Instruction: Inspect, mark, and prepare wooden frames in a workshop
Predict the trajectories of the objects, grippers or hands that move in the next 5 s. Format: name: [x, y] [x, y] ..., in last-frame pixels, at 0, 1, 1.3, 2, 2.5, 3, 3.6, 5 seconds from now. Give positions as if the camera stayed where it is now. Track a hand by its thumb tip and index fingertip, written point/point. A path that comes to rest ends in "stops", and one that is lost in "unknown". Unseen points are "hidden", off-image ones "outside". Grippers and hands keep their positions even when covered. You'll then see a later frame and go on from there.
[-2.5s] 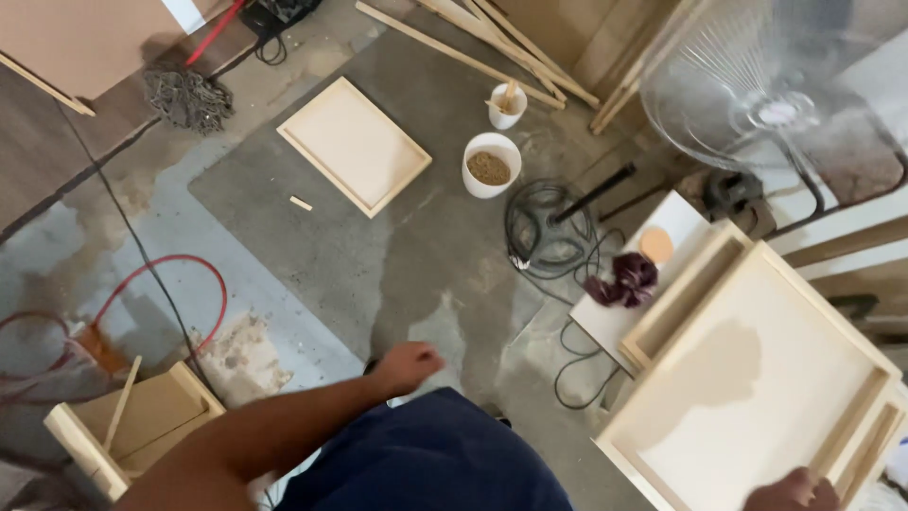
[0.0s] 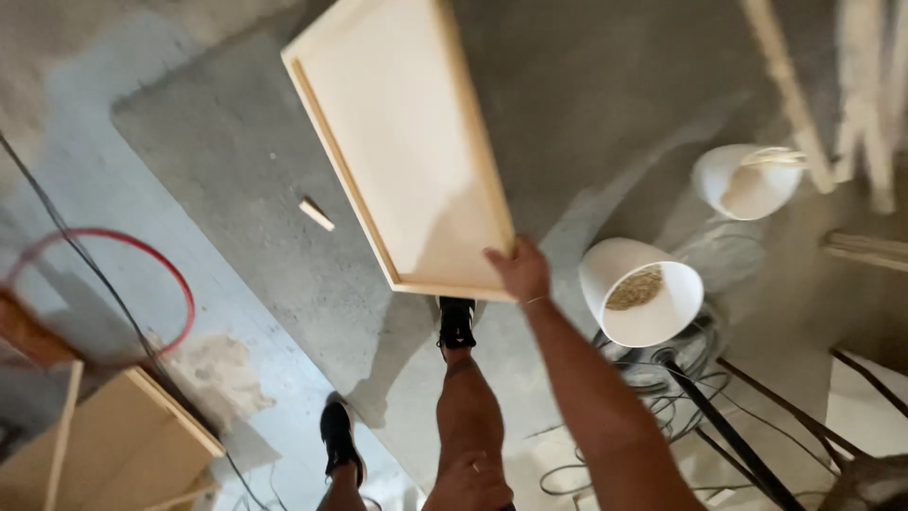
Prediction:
hinged wooden case with white panel: [402, 149] outside outside outside outside outside outside outside
left hand: [493, 505]/[490, 505] outside outside outside outside outside outside outside
right hand: [486, 250]/[509, 252] outside outside outside outside outside outside outside

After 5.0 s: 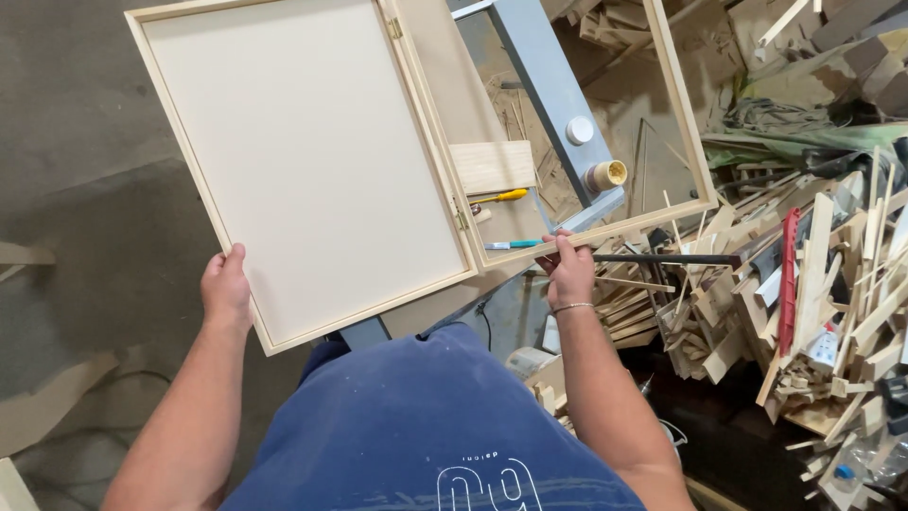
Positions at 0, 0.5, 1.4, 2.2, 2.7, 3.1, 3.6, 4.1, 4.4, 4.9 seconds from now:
teal-handled knife: [515, 244] [515, 244] [515, 244] [538, 248] [558, 249] [682, 192] [674, 175] [680, 172] [677, 170] [672, 178]
left hand: [244, 243]/[244, 252] [251, 248]/[250, 258] [259, 272]/[265, 290] [279, 279]/[261, 289] [287, 329]/[282, 337] [294, 333]/[283, 345] [302, 343]/[289, 357] [309, 340]/[292, 353] stops
right hand: [560, 237]/[562, 232] [559, 238]/[560, 234] [559, 231]/[557, 233] [535, 251]/[545, 251] [577, 264]/[573, 259] [699, 195]/[698, 192] [693, 170]/[686, 175] [693, 170]/[689, 173] [687, 176]/[690, 177] [686, 177]/[683, 178]

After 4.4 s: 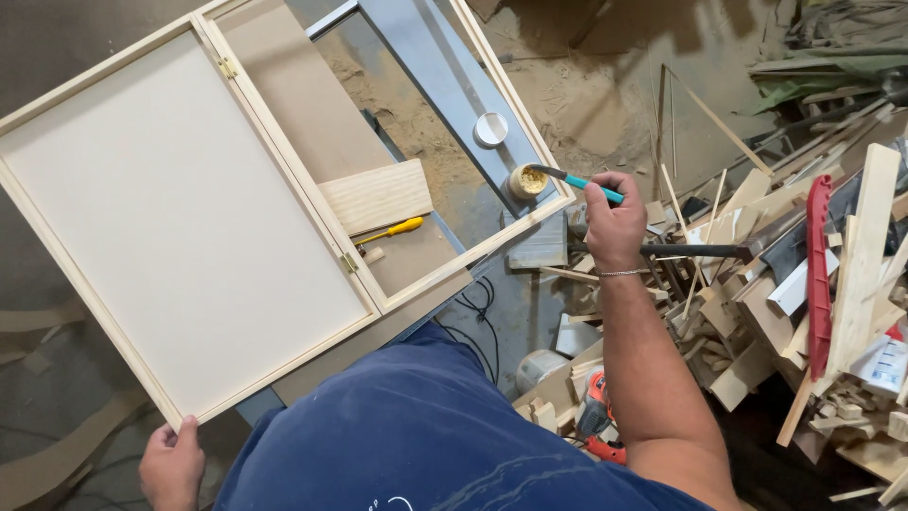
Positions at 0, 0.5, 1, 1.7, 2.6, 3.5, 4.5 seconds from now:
hinged wooden case with white panel: [182, 220] [184, 219] [181, 218] [181, 219] [194, 223] [113, 243] [182, 207]
teal-handled knife: [573, 180] [574, 188] [573, 187] [578, 189] [516, 219] [316, 251] [303, 267]
left hand: [189, 418]/[181, 427] [189, 417]/[184, 430] [187, 418]/[181, 431] [190, 419]/[184, 431] [188, 363]/[161, 354] [256, 252]/[278, 235] [315, 262]/[317, 274]
right hand: [591, 184]/[594, 185] [594, 184]/[593, 185] [594, 184]/[592, 185] [605, 185]/[602, 186] [553, 217]/[550, 216] [351, 267]/[349, 258] [424, 300]/[417, 318]

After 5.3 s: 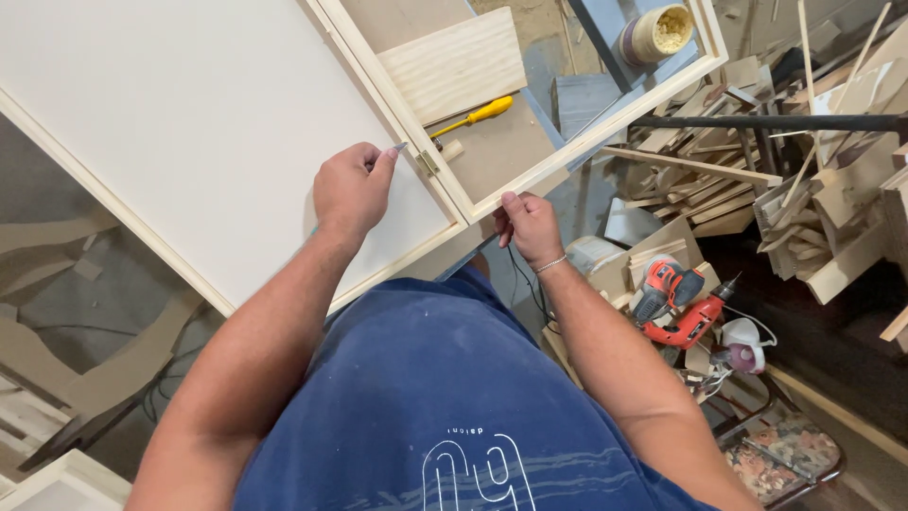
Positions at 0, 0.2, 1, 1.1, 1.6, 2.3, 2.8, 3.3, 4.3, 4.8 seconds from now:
hinged wooden case with white panel: [220, 92] [218, 87] [211, 82] [189, 111] stops
teal-handled knife: [377, 165] [370, 169] [364, 165] [368, 171] [392, 207] [409, 196] stops
left hand: [388, 156]/[386, 170] [386, 156]/[382, 169] [376, 162]/[372, 178] [380, 167]/[377, 181] [388, 171]/[392, 191] [379, 166]/[362, 106] stops
right hand: [505, 192]/[497, 217] [504, 192]/[498, 218] [505, 197]/[501, 225] [496, 210]/[499, 233] [390, 231]/[398, 174] [409, 214]/[402, 177] [412, 215]/[408, 177] stops

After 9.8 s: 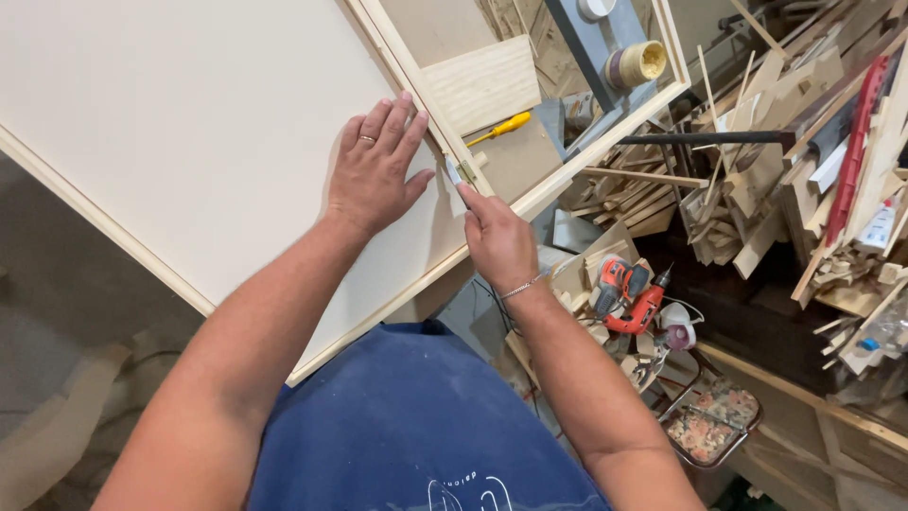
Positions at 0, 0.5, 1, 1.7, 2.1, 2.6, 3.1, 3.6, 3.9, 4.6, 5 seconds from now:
teal-handled knife: [467, 200] [471, 214] [478, 200] [476, 204] [473, 199] [473, 192] [475, 190] [474, 189] [481, 188] [523, 186] [625, 172]
right hand: [469, 216]/[460, 185] [467, 221]/[459, 194] [477, 208]/[467, 179] [475, 212]/[468, 185] [472, 206]/[465, 177] [471, 200]/[466, 171] [475, 197]/[468, 165] [471, 195]/[464, 167] [478, 196]/[471, 166] [522, 199]/[523, 166] [617, 187]/[626, 159]

